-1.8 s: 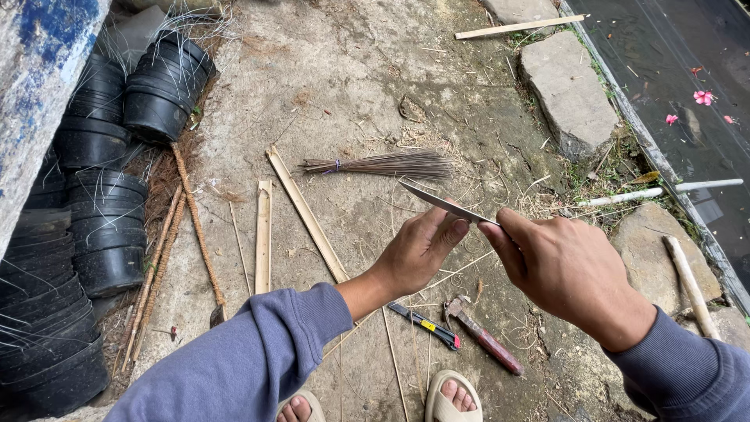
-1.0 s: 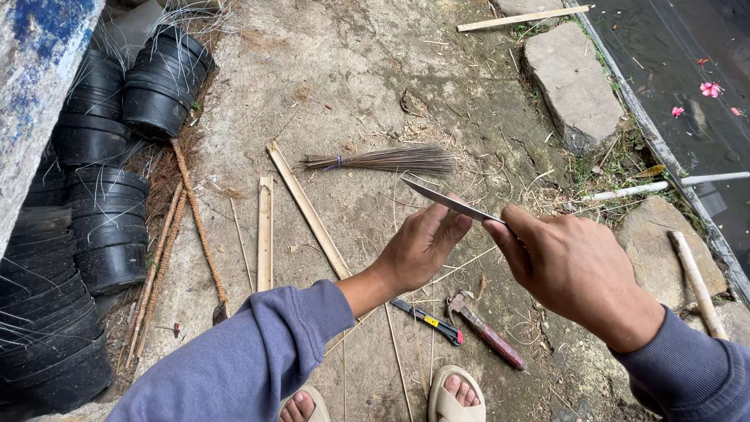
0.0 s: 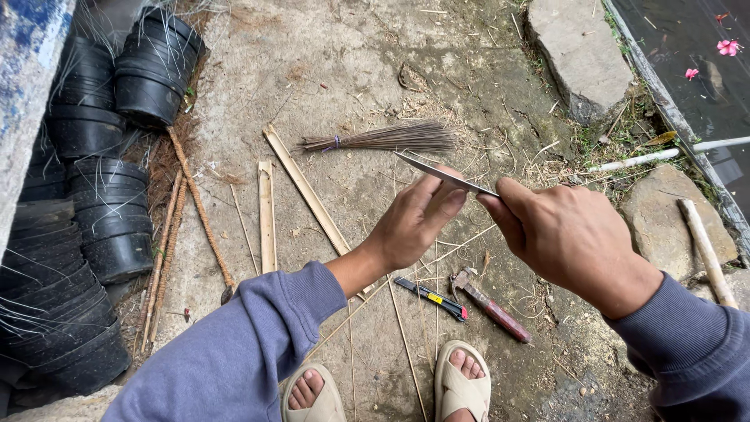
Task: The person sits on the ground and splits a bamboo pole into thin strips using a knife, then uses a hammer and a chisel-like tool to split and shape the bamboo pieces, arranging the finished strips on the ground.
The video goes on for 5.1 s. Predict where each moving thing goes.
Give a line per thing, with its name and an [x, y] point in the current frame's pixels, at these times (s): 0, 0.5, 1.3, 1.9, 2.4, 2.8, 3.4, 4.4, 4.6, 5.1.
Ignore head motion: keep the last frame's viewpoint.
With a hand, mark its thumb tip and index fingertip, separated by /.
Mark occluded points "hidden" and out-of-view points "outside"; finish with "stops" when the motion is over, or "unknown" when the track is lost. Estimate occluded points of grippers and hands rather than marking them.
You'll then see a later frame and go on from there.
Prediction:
black-handled knife: [464, 184] [454, 204] [439, 212] [414, 222] [410, 249] [410, 238] [400, 250] [404, 275] [443, 308] [605, 274]
long bamboo slat: hidden [417, 227] [396, 238] [397, 222] [397, 222] [398, 214] [371, 209] [359, 214] [347, 228] [369, 278]
left hand: [456, 197]/[463, 197] [462, 112]/[441, 46] [454, 165]/[411, 206] [434, 149]/[411, 196] [440, 161]/[414, 208] [423, 164]/[397, 207] [368, 148]/[363, 192] [359, 141]/[362, 190] [300, 142]/[353, 182] [348, 178]/[385, 217]
right hand: [487, 203]/[522, 221] [465, 218]/[500, 225] [445, 223]/[470, 223] [416, 228]/[439, 222] [405, 248]/[423, 244] [397, 247]/[413, 244] [392, 252]/[412, 252] [408, 287]/[422, 289] [453, 330]/[463, 337] [608, 313]/[603, 330]

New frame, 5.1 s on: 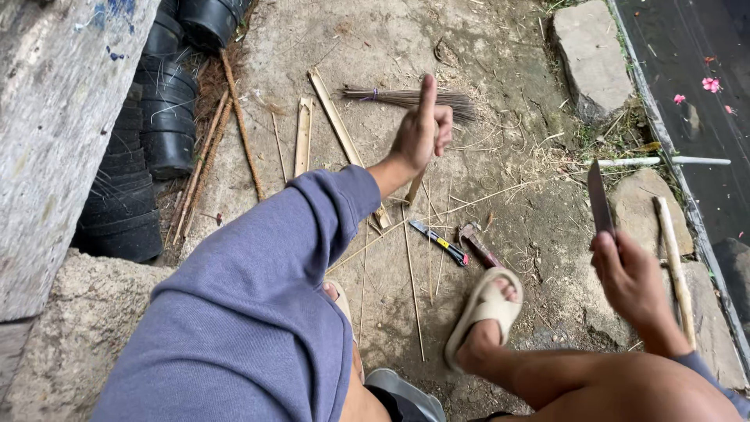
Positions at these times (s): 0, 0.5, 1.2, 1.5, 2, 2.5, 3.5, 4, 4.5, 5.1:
black-handled knife: [601, 211] [571, 113] [556, 204] [562, 247] [523, 188] [470, 167] [459, 174] [468, 160] [466, 173] [475, 169]
long bamboo slat: [417, 182] [428, 173] [435, 162] [429, 153] [447, 151] [456, 142] [435, 161] [440, 161] [428, 166] [417, 167]
left hand: [425, 85]/[437, 135] [454, 78]/[451, 114] [498, 77]/[487, 102] [441, 60]/[435, 94] [457, 80]/[443, 110] [426, 104]/[420, 136] [398, 149]/[398, 173] [408, 153]/[404, 178] [382, 152]/[383, 181] [367, 150]/[372, 180]
right hand: [600, 240]/[591, 258] [554, 179]/[547, 190] [547, 258]/[538, 262] [534, 283]/[526, 277] [451, 217]/[449, 201] [424, 211]/[422, 198] [421, 224]/[413, 205] [426, 206]/[423, 190] [422, 208]/[417, 201] [426, 205]/[422, 196]

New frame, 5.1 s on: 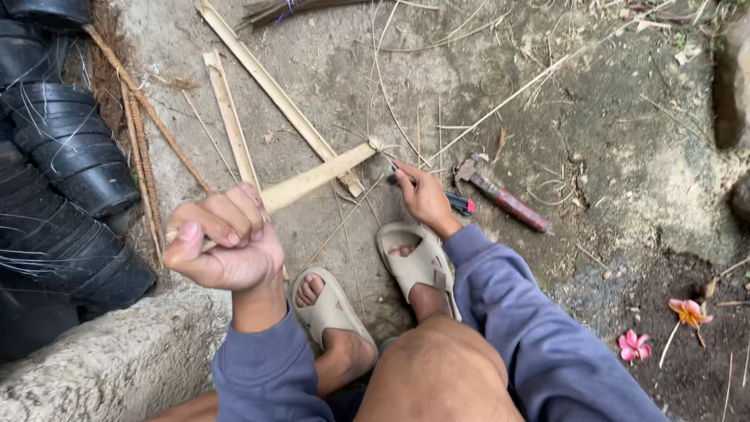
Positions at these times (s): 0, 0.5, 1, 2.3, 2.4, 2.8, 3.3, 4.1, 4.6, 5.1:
black-handled knife: [390, 158] [312, 196] [385, 162] [155, 225] [155, 225] [155, 225] [155, 225] [155, 225] [243, 182] [254, 186]
long bamboo slat: [299, 185] [301, 190] [303, 195] [27, 190] [3, 190] outside outside [2, 184] [22, 186] [22, 186]
red-handled claw hammer: [503, 197] [503, 197] [503, 197] [481, 194] [479, 193] [480, 192] [485, 182] [483, 185] [478, 166] [374, 160]
left hand: [184, 223]/[225, 244] [190, 238]/[233, 256] [196, 230]/[235, 248] unknown
right hand: [391, 165]/[387, 149] [355, 229]/[340, 203] [389, 174]/[385, 155] [474, 200]/[493, 181] [468, 195]/[492, 180] [468, 194]/[488, 172] [465, 187]/[485, 170] [466, 183]/[488, 177] [461, 159]/[476, 160] [368, 168]/[374, 167]

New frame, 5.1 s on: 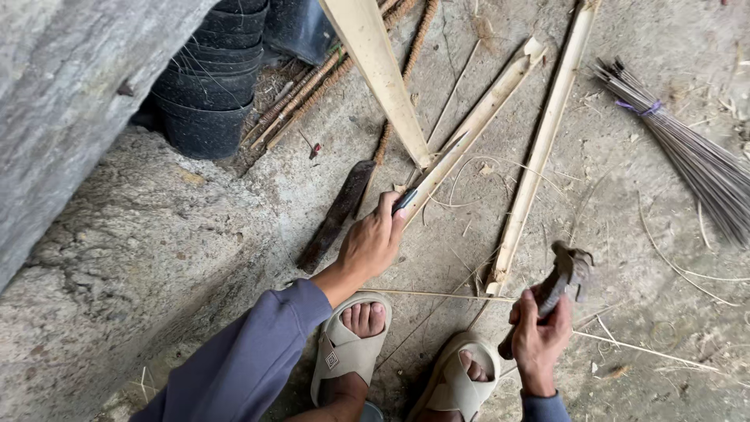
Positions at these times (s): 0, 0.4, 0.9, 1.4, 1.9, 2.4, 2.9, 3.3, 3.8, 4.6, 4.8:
black-handled knife: [420, 183] [404, 179] stops
red-handled claw hammer: [547, 298] [488, 258] [464, 221] [449, 206] [450, 200] [465, 205] [450, 195] [459, 200] [447, 196] [452, 194] [462, 202]
left hand: [400, 210]/[397, 200] [390, 195]/[383, 194] [389, 195]/[377, 188] [388, 199]/[380, 189] [385, 196]/[382, 182] [387, 198]/[379, 188] [386, 199]/[378, 189] [383, 199]/[378, 183] [383, 202]/[378, 186] [385, 199]/[383, 185] [384, 201]/[378, 193]
right hand: [528, 290]/[530, 292] [471, 261]/[473, 259] [453, 226]/[455, 231] [441, 220]/[453, 211] [447, 221]/[461, 212] [448, 217]/[460, 210] [444, 217]/[462, 216] [448, 214]/[461, 215] [442, 215]/[460, 212] [445, 215]/[465, 212] [446, 214]/[465, 205]

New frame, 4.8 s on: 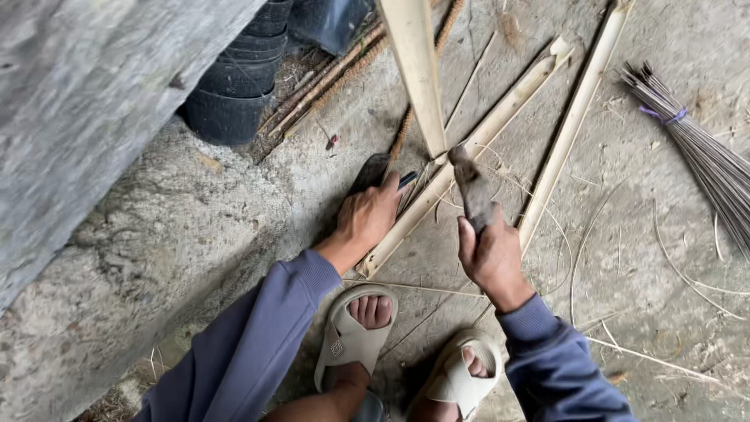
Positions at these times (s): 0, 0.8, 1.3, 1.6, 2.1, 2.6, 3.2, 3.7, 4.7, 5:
red-handled claw hammer: [476, 202] [571, 225] [495, 241] [501, 186] [476, 186] [483, 214] [474, 207] [485, 198] [510, 199] [501, 198]
right hand: [460, 212]/[479, 204] [524, 234]/[552, 209] [466, 224]/[480, 219] [486, 210]/[506, 197] [473, 219]/[487, 212] [469, 225]/[488, 207] [465, 227]/[486, 218] [473, 227]/[488, 222] [481, 211]/[499, 200] [479, 211]/[494, 210]

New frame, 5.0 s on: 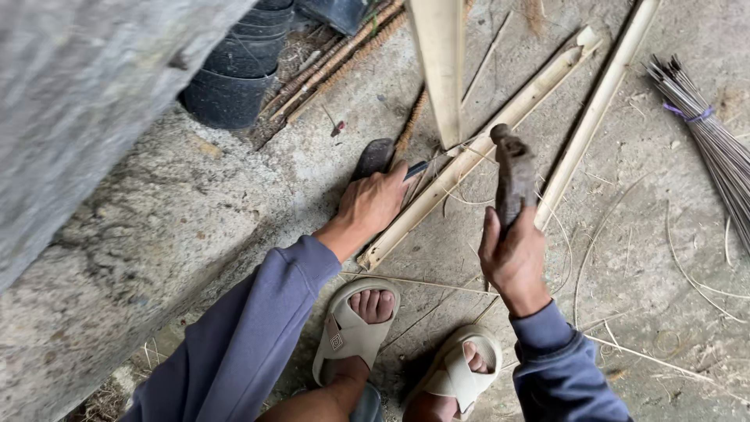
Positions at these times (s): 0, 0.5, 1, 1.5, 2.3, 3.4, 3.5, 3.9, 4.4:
black-handled knife: [424, 164] [425, 164] [423, 163] [421, 162] [432, 155] [449, 148] [448, 150] [455, 144] [459, 144]
red-handled claw hammer: [512, 193] [534, 163] [480, 167] [490, 165] [559, 265] [551, 334] [551, 335] [591, 387] [569, 327]
left hand: [403, 183]/[400, 174] [402, 180]/[399, 172] [404, 178]/[402, 170] [398, 181]/[398, 162] [423, 169]/[413, 164] [444, 156]/[436, 138] [460, 154]/[445, 144] [455, 151]/[435, 152] [459, 153]/[439, 154]
right hand: [489, 207]/[505, 206] [513, 199]/[539, 173] [478, 189]/[490, 190] [475, 193]/[488, 196] [534, 279]/[543, 291] [529, 340]/[530, 349] [531, 344]/[527, 357] [564, 394]/[556, 409] [546, 346]/[545, 346]

